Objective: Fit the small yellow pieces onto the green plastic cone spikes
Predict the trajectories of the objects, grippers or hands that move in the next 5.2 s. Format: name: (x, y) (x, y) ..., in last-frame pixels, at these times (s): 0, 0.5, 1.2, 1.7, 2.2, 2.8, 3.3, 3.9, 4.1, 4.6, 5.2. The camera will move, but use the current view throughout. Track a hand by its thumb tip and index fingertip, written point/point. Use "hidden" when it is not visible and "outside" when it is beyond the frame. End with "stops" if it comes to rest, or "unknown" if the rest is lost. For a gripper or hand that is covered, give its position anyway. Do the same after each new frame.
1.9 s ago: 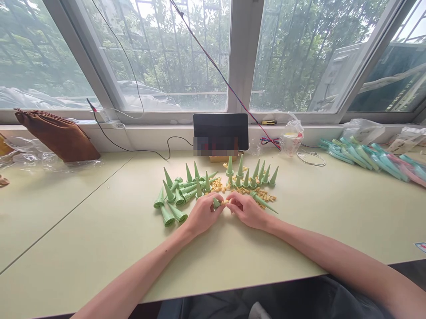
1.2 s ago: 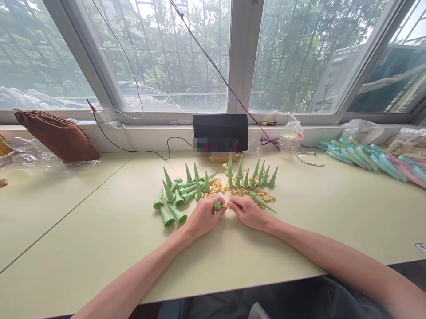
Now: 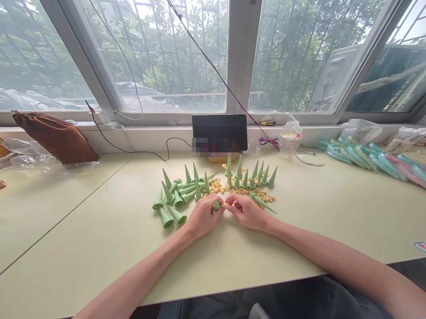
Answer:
green plastic cone spike: (216, 206) (217, 206) (217, 206) (217, 205) (217, 206) (218, 206) (220, 202) (221, 203) (224, 208) (230, 202) (257, 170)
right hand: (227, 207)/(227, 208) (229, 206)/(231, 211) (228, 206)/(229, 210) (229, 205)/(233, 213) (230, 205)/(237, 212) (230, 205)/(236, 213) (231, 201)/(235, 209) (234, 198)/(231, 198) (230, 206)/(227, 202) (233, 201)/(233, 204) (252, 170)/(253, 176)

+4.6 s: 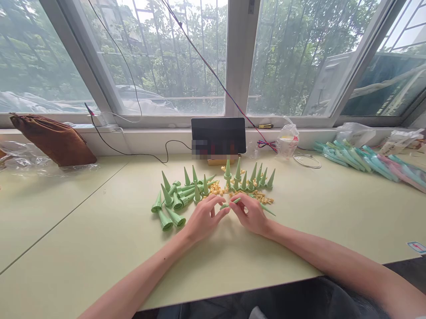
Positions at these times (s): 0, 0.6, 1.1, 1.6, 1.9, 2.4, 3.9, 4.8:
green plastic cone spike: (229, 205) (255, 172) (259, 153) (259, 156) (259, 158) (257, 163) stops
green plastic cone spike: (264, 208) (264, 208) (264, 208) (264, 208) (264, 208) hidden (225, 205) (218, 200)
left hand: (228, 208)/(227, 207) (223, 205)/(224, 209) (223, 206)/(224, 211) (224, 207)/(224, 212) (224, 208)/(224, 212) (222, 209)/(222, 217) (222, 200)/(223, 215) (221, 196)/(218, 207)
right hand: (232, 204)/(232, 207) (251, 173)/(251, 179) (254, 151)/(261, 159) (253, 154)/(258, 154) (255, 161)/(255, 164) (247, 198)/(250, 199) (227, 211)/(222, 201) (222, 216)/(217, 207)

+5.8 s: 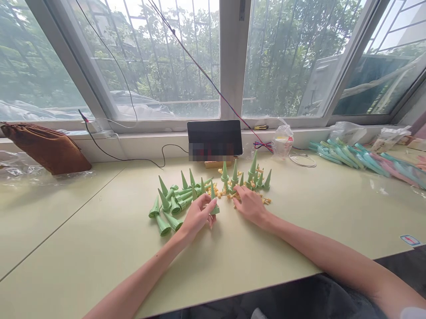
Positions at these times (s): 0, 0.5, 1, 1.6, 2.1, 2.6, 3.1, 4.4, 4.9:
small yellow plastic piece: hidden hidden hidden hidden (224, 198) (219, 204) stops
left hand: (218, 199)/(214, 206) (219, 200)/(215, 206) (219, 200)/(216, 206) (220, 201)/(216, 207) (218, 198)/(217, 207) (219, 199)/(219, 208) (221, 202)/(218, 209) (222, 206)/(219, 209) (221, 208)/(220, 208)
right hand: (236, 198)/(235, 193) (241, 197)/(237, 197) (250, 203)/(240, 202) (252, 204)/(240, 201) (235, 204)/(225, 204) (225, 209)/(218, 207) (224, 211)/(216, 209) stops

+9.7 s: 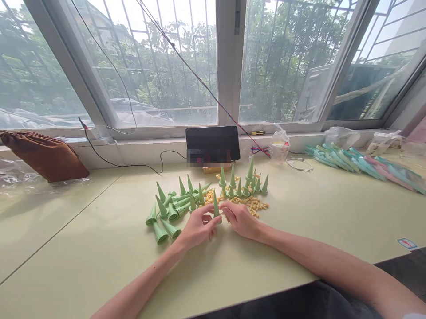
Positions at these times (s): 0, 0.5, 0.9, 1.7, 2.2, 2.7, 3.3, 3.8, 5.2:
right hand: (225, 210)/(218, 212) (225, 210)/(219, 212) (224, 211)/(219, 213) (223, 215)/(218, 217) (224, 213)/(217, 211) (224, 210)/(222, 216) (224, 210)/(226, 216) (224, 210)/(226, 217) (224, 207)/(235, 221)

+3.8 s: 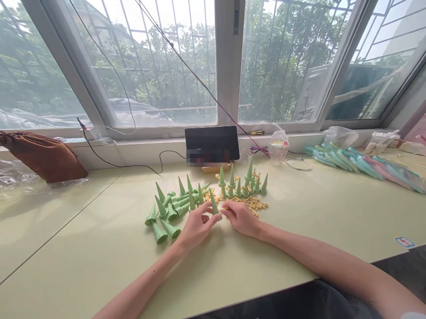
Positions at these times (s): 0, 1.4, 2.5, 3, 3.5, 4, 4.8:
right hand: (224, 210)/(226, 216) (223, 207)/(234, 221) stops

